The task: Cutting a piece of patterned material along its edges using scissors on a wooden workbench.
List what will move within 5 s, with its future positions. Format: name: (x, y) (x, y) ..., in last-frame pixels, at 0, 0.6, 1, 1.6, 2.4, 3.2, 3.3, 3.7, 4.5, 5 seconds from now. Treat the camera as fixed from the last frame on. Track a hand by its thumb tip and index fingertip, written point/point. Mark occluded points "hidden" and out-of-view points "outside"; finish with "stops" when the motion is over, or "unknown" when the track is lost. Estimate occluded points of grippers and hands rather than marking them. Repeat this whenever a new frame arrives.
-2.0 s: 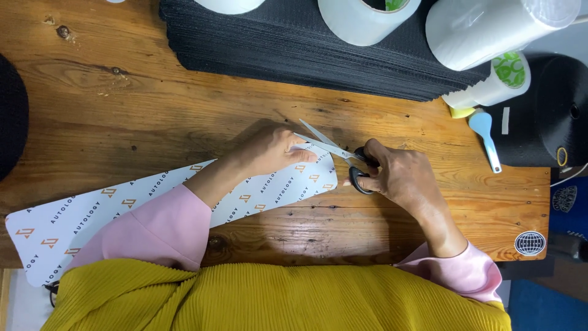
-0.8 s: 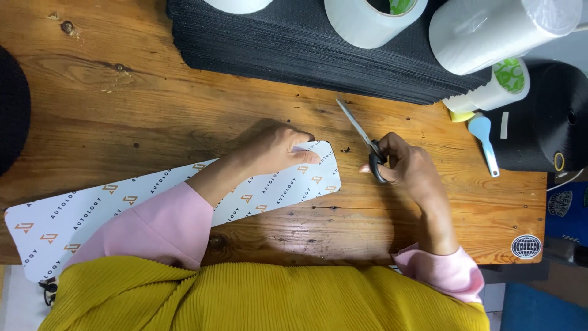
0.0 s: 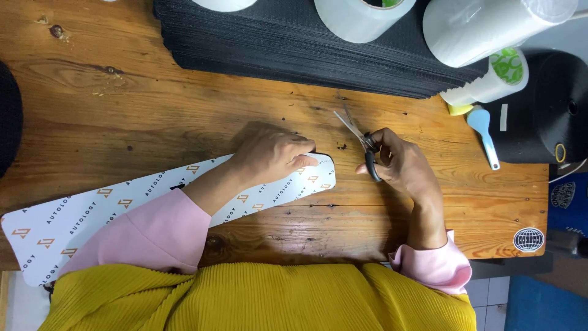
black-handled scissors: (363, 140) (349, 157) (348, 158) (346, 157) (345, 156) (345, 155) (345, 155) (345, 156) (365, 130) (368, 147)
white patterned strip with black backing: (172, 204) (172, 204) (174, 201) (174, 201) (171, 202) (170, 203) (170, 202) (170, 203) (183, 197) (176, 207)
left hand: (311, 160)/(309, 154) (315, 156)/(290, 158) (317, 154)/(301, 152) (313, 155)/(315, 145) (310, 154)/(314, 146) (315, 154)/(313, 140) (314, 154)/(314, 141) (310, 153)/(300, 145) (314, 149)/(295, 151) (309, 136)/(290, 135)
right hand: (356, 170)/(369, 149) (352, 187)/(367, 162) (352, 186)/(364, 161) (356, 185)/(364, 160) (351, 185)/(367, 162) (356, 180)/(368, 157) (356, 180)/(369, 157) (359, 176)/(370, 159) (348, 156)/(363, 140) (321, 169)/(335, 149)

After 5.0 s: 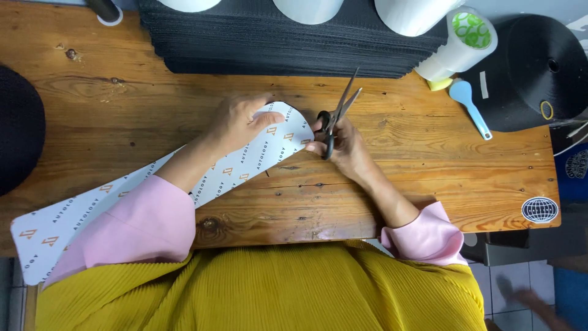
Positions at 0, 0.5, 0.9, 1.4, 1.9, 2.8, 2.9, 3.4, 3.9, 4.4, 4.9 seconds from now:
black-handled scissors: (336, 115) (332, 132) (323, 130) (337, 134) (318, 139) stops
white patterned strip with black backing: (169, 183) (164, 190) (152, 190) (138, 181) (149, 180) (156, 188) (163, 192) (184, 182) (206, 130) (187, 139) (180, 202)
left hand: (284, 113)/(269, 116) (288, 115)/(276, 114) (233, 77)/(224, 77) (224, 58)/(211, 58) (242, 61)/(221, 63) (233, 86)/(223, 88) (240, 99)/(224, 97) (238, 90)/(224, 90) (168, 22)/outside (221, 16)/(211, 14) (250, 89)/(240, 96)
right hand: (301, 144)/(313, 126) (309, 137)/(326, 128) (310, 144)/(328, 127) (348, 144)/(362, 128) (234, 194)/(233, 160) (193, 188)/(196, 199) (214, 181)/(212, 188) (227, 165)/(230, 181) (226, 135)/(239, 151) (201, 158)/(215, 164) (188, 220)/(202, 217)

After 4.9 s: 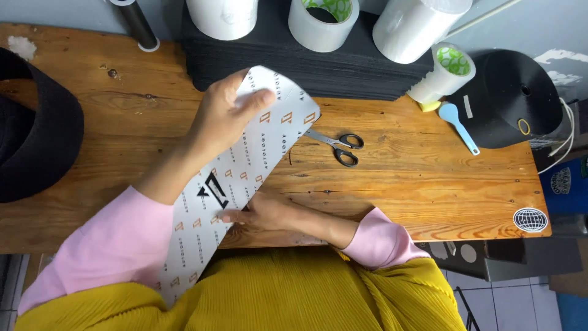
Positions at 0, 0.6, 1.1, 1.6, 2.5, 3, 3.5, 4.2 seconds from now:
white patterned strip with black backing: (215, 189) (220, 215) (217, 211) (212, 205) (211, 202) stops
left hand: (286, 89)/(274, 97) (257, 115)/(248, 123) (256, 114)/(247, 123) (256, 109)/(246, 115) (256, 111)/(246, 119) (262, 109)/(251, 123) stops
right hand: (216, 212)/(225, 213) (315, 152)/(316, 144) (332, 152)/(340, 139) (285, 120)/(284, 132) (283, 120)/(282, 131) (283, 120)/(282, 132) (283, 120)/(283, 131) (325, 135)/(324, 125)

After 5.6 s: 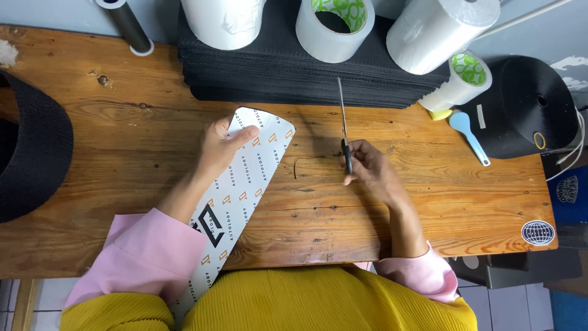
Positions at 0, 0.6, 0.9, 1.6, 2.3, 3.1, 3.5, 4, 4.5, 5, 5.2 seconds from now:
black-handled scissors: (345, 138) (304, 155) (302, 154) (299, 153) (297, 154) (297, 154) (300, 155) (303, 156) (305, 157) (309, 158) (309, 159)
right hand: (343, 161)/(343, 153) (302, 173)/(304, 173) (299, 174)/(304, 176) (292, 170)/(301, 176) (287, 169)/(298, 177) (287, 172)/(298, 178) (290, 173)/(304, 178) (295, 177)/(310, 179) (298, 179)/(313, 179) (303, 178)/(319, 179) (305, 178)/(321, 179)

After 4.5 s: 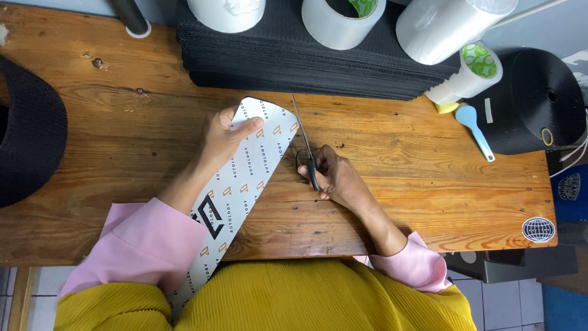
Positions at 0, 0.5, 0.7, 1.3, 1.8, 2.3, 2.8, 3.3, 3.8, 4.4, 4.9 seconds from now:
black-handled scissors: (308, 148) (312, 149) (312, 151) (343, 136) (351, 133) stops
white patterned strip with black backing: (210, 217) (210, 216) (210, 217) (210, 217) (214, 220) (215, 222) (215, 223) (217, 225) (221, 225) (224, 196) (264, 175)
left hand: (268, 119)/(252, 133) (274, 120)/(257, 135) (274, 120)/(258, 135) (272, 121)/(257, 136) (264, 124)/(256, 133) (264, 128)/(259, 132) (281, 134)/(265, 143) (288, 141)/(269, 154) (277, 159)/(265, 163) (251, 153)/(236, 165) (305, 136)/(272, 148)
right hand: (301, 171)/(316, 172) (306, 171)/(322, 171) (308, 170)/(324, 171) (346, 156)/(359, 145) (363, 154)/(374, 137) (327, 141)/(325, 134) (296, 137)/(290, 137) (297, 140)/(293, 131) (306, 135)/(301, 134) (333, 133)/(313, 111) (429, 122)/(402, 75)

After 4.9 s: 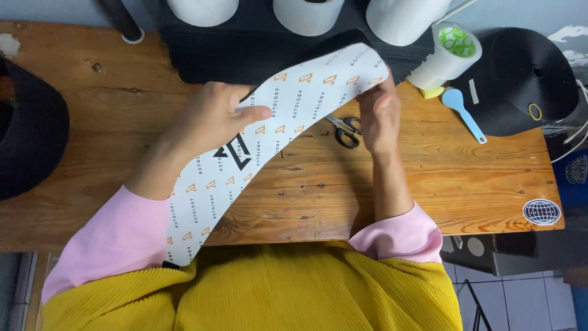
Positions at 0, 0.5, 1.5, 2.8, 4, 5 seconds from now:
white patterned strip with black backing: (237, 152) (225, 164) (258, 140) (305, 112) (302, 110) (297, 110)
left hand: (273, 112)/(244, 126) (255, 126)/(229, 138) (296, 113)/(271, 113) (195, 108)/(180, 104) (183, 106)/(173, 108) (173, 105)/(170, 106)
right hand: (391, 93)/(366, 53) (347, 151)/(333, 140) (451, 97)/(396, 68) (408, 111)/(407, 106) (393, 116)/(396, 106) (390, 119)/(390, 110)

